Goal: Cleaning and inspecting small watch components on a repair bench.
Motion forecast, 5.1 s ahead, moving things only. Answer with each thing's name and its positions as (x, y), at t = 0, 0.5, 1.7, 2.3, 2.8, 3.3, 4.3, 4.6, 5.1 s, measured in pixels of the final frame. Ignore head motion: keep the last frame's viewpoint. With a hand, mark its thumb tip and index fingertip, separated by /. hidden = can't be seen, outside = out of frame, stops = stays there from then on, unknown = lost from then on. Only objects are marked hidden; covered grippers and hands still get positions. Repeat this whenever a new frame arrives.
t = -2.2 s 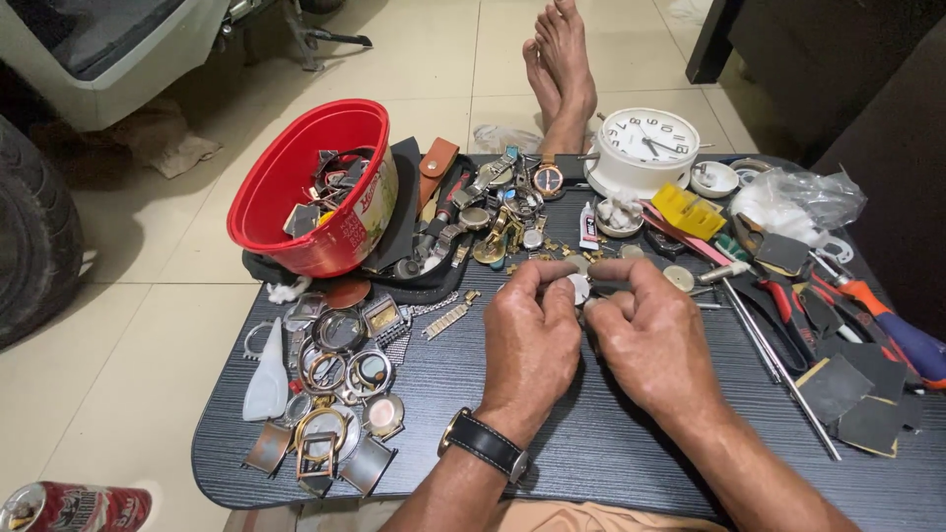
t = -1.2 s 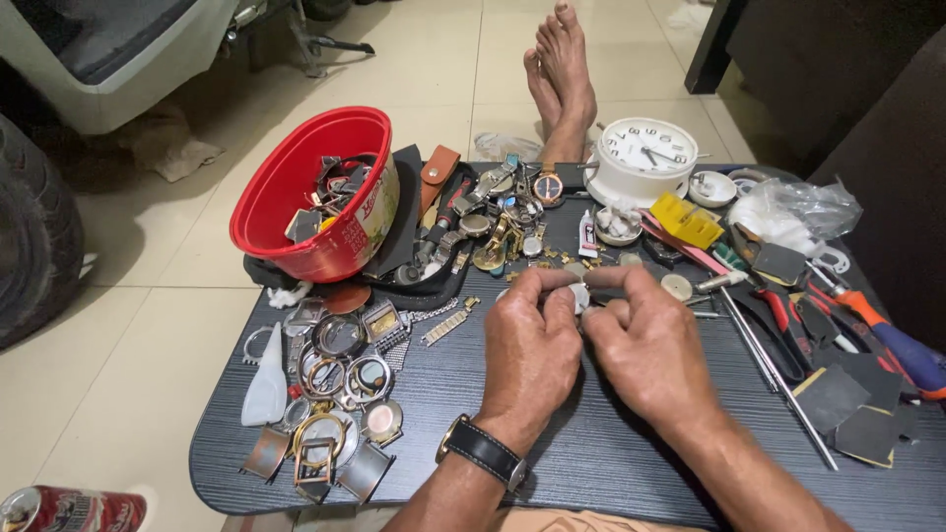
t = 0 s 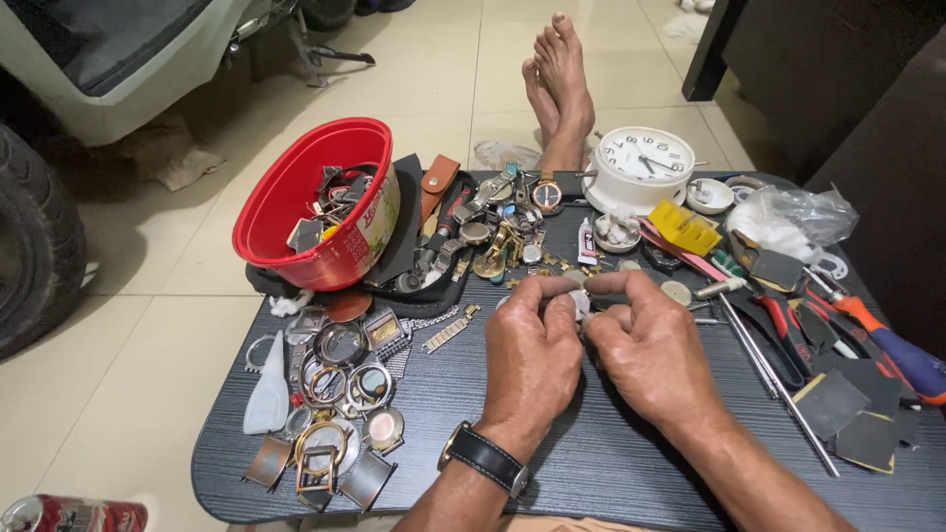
left hand: (555, 301)/(575, 289) (558, 301)/(577, 289) (577, 296)/(584, 288) (559, 299)/(576, 279) (563, 299)/(576, 281) stops

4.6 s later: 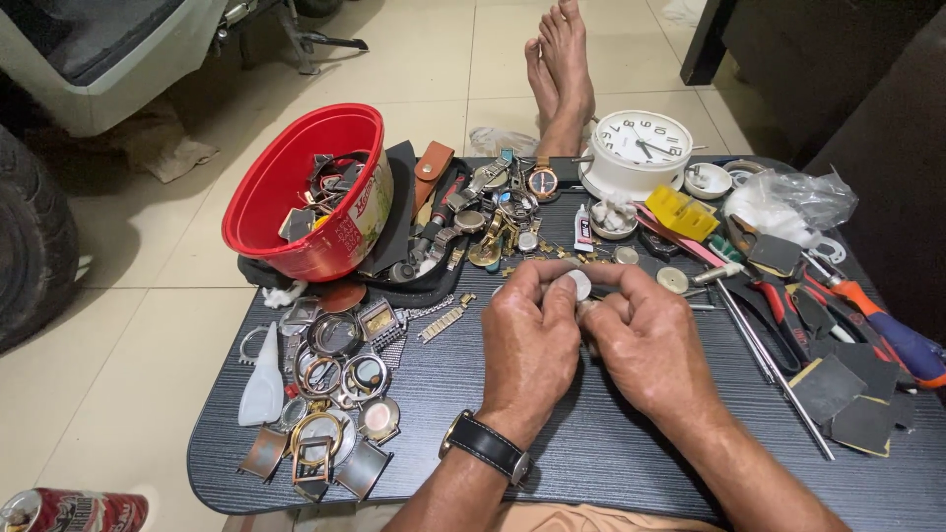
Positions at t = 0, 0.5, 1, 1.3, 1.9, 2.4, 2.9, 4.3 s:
right hand: (589, 315)/(579, 277) (594, 303)/(580, 276) (596, 308)/(580, 275) (595, 306)/(581, 281) (589, 313)/(577, 284) (589, 310)/(580, 283) (596, 297)/(582, 281) (592, 308)/(579, 285)

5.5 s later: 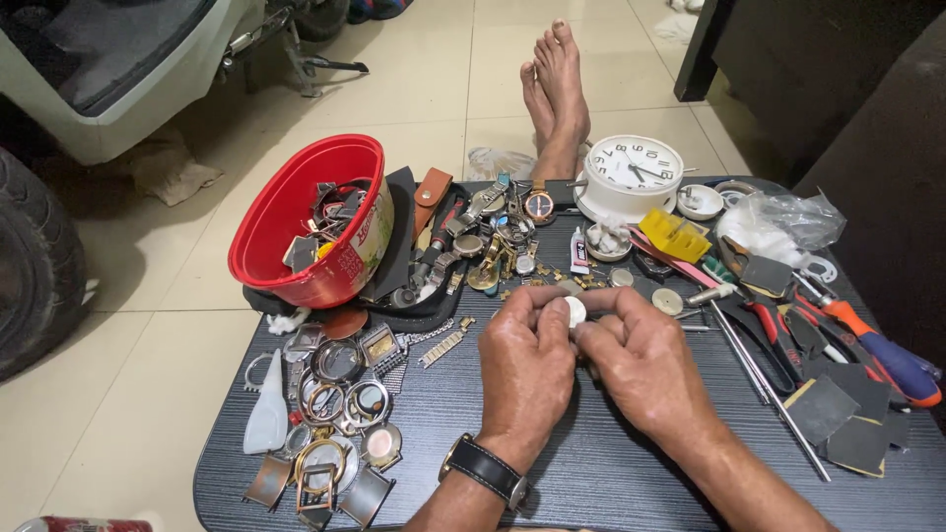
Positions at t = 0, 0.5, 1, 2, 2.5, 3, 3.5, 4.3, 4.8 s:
right hand: (586, 333)/(573, 313) (585, 331)/(577, 312) (600, 333)/(590, 320) (594, 327)/(583, 316) (595, 329)/(586, 296) (597, 331)/(590, 291) (598, 329)/(591, 288) (591, 337)/(581, 305) (595, 336)/(584, 300)

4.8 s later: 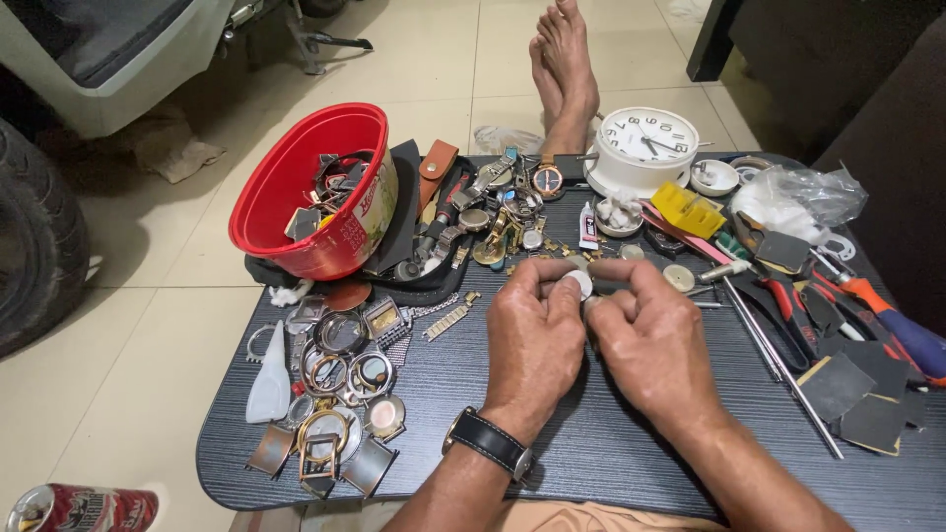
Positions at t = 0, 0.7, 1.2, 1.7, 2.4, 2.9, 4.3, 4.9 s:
left hand: (563, 284)/(573, 270) (560, 283)/(567, 270) (561, 281)/(571, 269) (559, 279)/(571, 269) (566, 281)/(579, 268) (565, 284)/(577, 274) (557, 282)/(558, 256) (566, 276)/(556, 258)

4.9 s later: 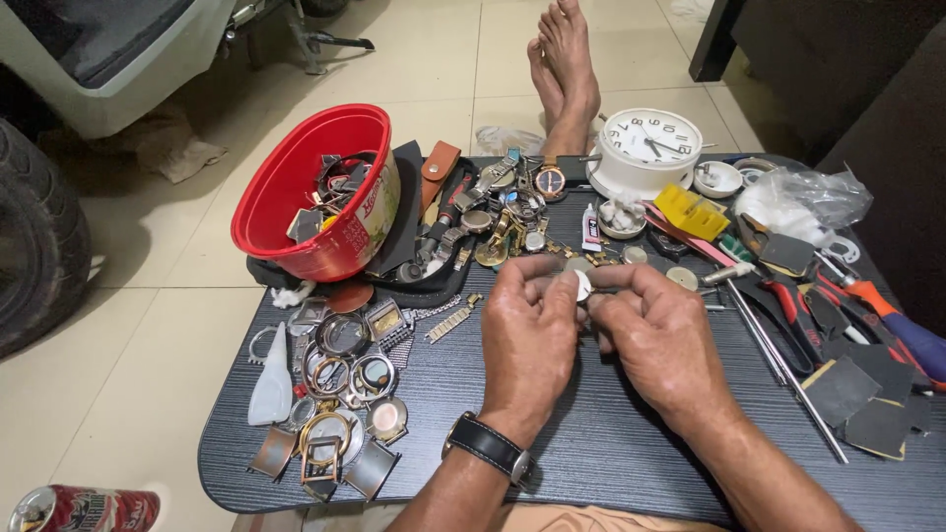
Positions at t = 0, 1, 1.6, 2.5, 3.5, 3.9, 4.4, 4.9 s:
left hand: (564, 280)/(555, 262) (564, 287)/(572, 267) (560, 280)/(560, 271) (557, 283)/(573, 273) (555, 275)/(569, 266) (556, 279)/(574, 270) (563, 285)/(562, 255) (563, 285)/(583, 268)

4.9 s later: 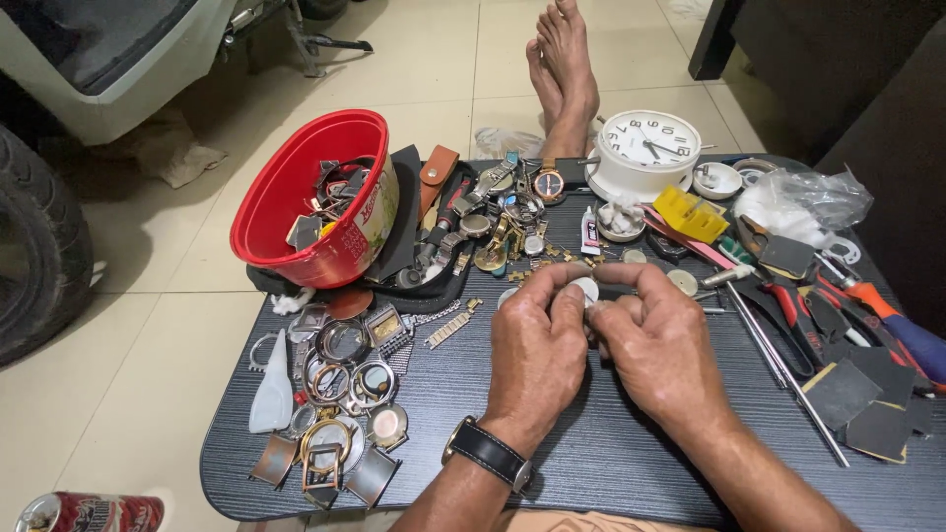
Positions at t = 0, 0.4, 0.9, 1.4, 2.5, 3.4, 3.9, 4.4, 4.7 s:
left hand: (565, 290)/(585, 274) (562, 289)/(563, 260) (563, 294)/(555, 258) (564, 298)/(561, 268) (564, 284)/(556, 253) (579, 284)/(580, 279) (570, 283)/(576, 277) (571, 283)/(577, 280) (565, 275)/(571, 263)
right hand: (601, 313)/(598, 273) (596, 314)/(590, 283) (597, 315)/(589, 287) (601, 314)/(588, 291) (602, 314)/(589, 288) (599, 305)/(586, 290) (596, 311)/(583, 289) (596, 310)/(588, 283) (599, 298)/(598, 286)

